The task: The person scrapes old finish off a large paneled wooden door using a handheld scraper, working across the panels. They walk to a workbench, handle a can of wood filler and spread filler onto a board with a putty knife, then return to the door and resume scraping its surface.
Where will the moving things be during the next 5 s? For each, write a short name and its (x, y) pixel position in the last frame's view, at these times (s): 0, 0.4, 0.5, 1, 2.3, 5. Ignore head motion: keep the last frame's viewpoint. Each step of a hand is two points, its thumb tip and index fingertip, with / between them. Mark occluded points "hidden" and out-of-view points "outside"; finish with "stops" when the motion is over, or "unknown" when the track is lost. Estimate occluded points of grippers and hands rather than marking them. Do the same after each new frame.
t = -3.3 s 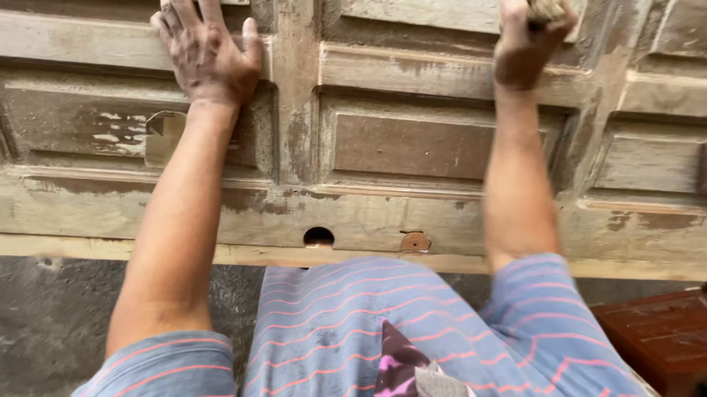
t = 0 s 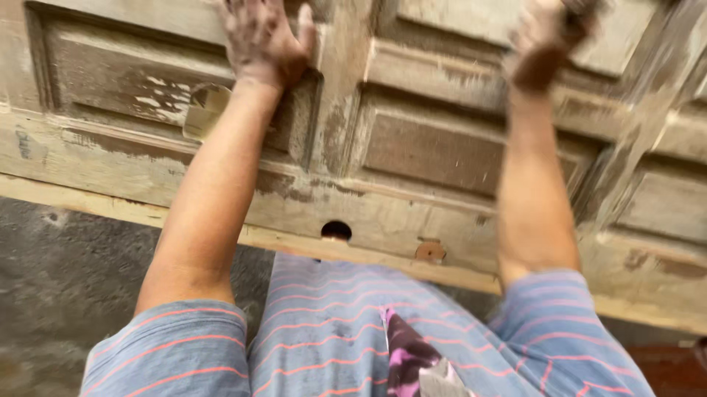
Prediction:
wooden-handled scraper: (577, 13) (492, 15) (589, 47) (683, 47) (645, 30) (554, 57)
right hand: outside/(588, 5) (535, 4)/(526, 15) (599, 12)/(583, 27) (655, 10)/(631, 30) (624, 12)/(616, 22) (550, 25)/(536, 36)

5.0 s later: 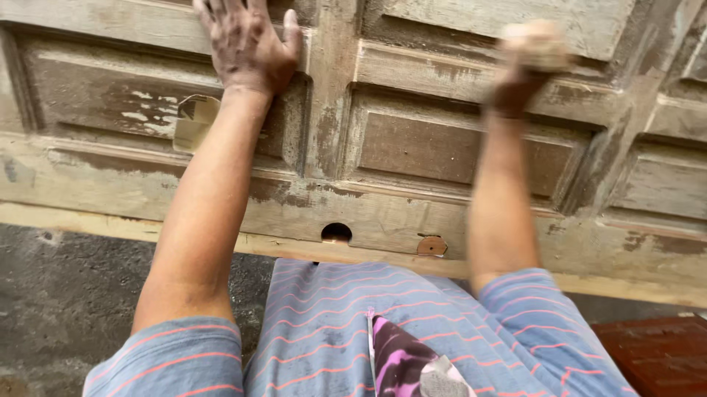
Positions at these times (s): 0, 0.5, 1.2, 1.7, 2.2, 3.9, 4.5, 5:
wooden-handled scraper: (539, 46) (521, 36) (437, 33) (416, 200) (331, 237) (514, 156) outside outside
crumpled beige sandpaper sheet: (194, 124) (194, 124) (194, 124) (194, 124) (197, 138) (36, 95) stops
left hand: (288, 16)/outside (289, 11)/outside (291, 11)/outside (302, 34)/outside (198, 118)/(197, 88) (272, 16)/outside (256, 26)/outside (257, 27)/outside
right hand: (533, 14)/(520, 26) (527, 5)/(531, 5) (425, 18)/(419, 36) (396, 176)/(400, 197) (321, 222)/(333, 240) (516, 125)/(505, 143) outside outside

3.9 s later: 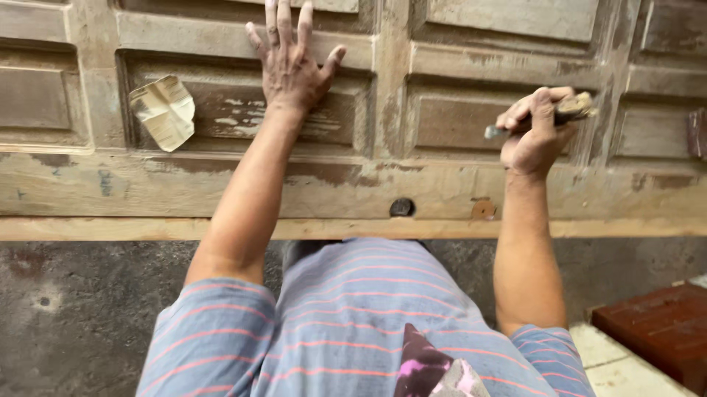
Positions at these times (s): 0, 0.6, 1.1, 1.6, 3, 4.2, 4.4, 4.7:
wooden-handled scraper: (547, 116) (404, 16) (441, 10) (444, 6) (479, 125) (449, 135) (452, 146) (455, 156)
left hand: (337, 42)/(297, 1) (322, 51)/(281, 19) (324, 51)/(285, 18) (326, 49)/(286, 15) (333, 45)/(301, 11) (336, 60)/(319, 22) (334, 61)/(318, 23) (342, 84)/(326, 48)
right hand: (546, 89)/(537, 108) outside outside/(452, 12) (489, 2)/(478, 7) (471, 128)/(465, 116) (447, 143)/(459, 118) (449, 159)/(464, 136) (470, 202)/(482, 183)

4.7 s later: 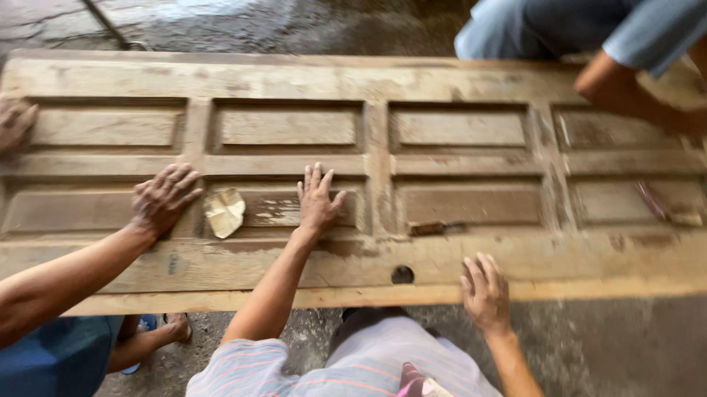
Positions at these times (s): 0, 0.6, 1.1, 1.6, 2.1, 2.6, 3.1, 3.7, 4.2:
left hand: (345, 192)/(332, 170) (570, 376)/(570, 369) outside outside outside outside outside outside outside
right hand: (461, 276)/(467, 258) outside outside outside outside outside outside outside outside

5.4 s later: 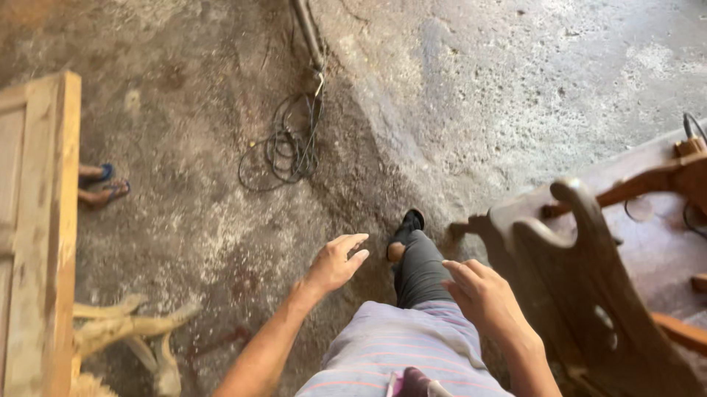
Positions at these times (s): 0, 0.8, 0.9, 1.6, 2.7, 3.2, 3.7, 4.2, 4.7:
left hand: (365, 253)/(365, 236) (492, 16)/(494, 15) (509, 2)/(511, 3) outside outside outside outside outside outside
right hand: (440, 278)/(439, 256) (618, 27)/(627, 10) (635, 18)/(646, 1) outside outside outside outside outside outside

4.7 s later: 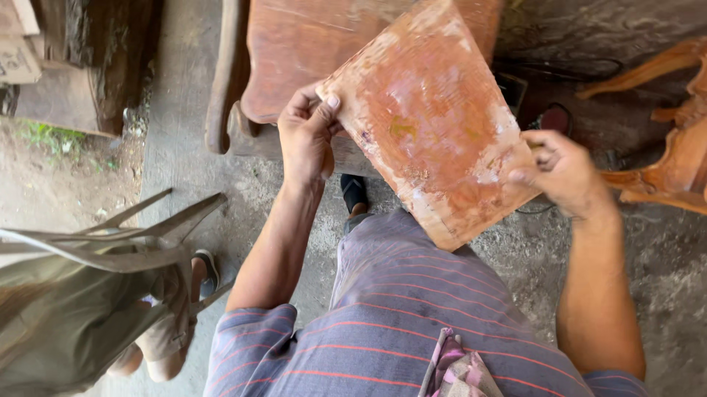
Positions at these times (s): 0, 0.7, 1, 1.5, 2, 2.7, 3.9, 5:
filler-stained wooden mixing board: (429, 124) (695, 302) (705, 340) outside outside outside outside outside
left hand: (333, 96)/(334, 87) (595, 301)/(573, 285) (638, 302)/(600, 300) outside/(702, 312) outside outside outside outside
right hand: (523, 160)/(526, 141) (633, 357)/(625, 354) (634, 382)/(626, 377) outside outside outside outside outside

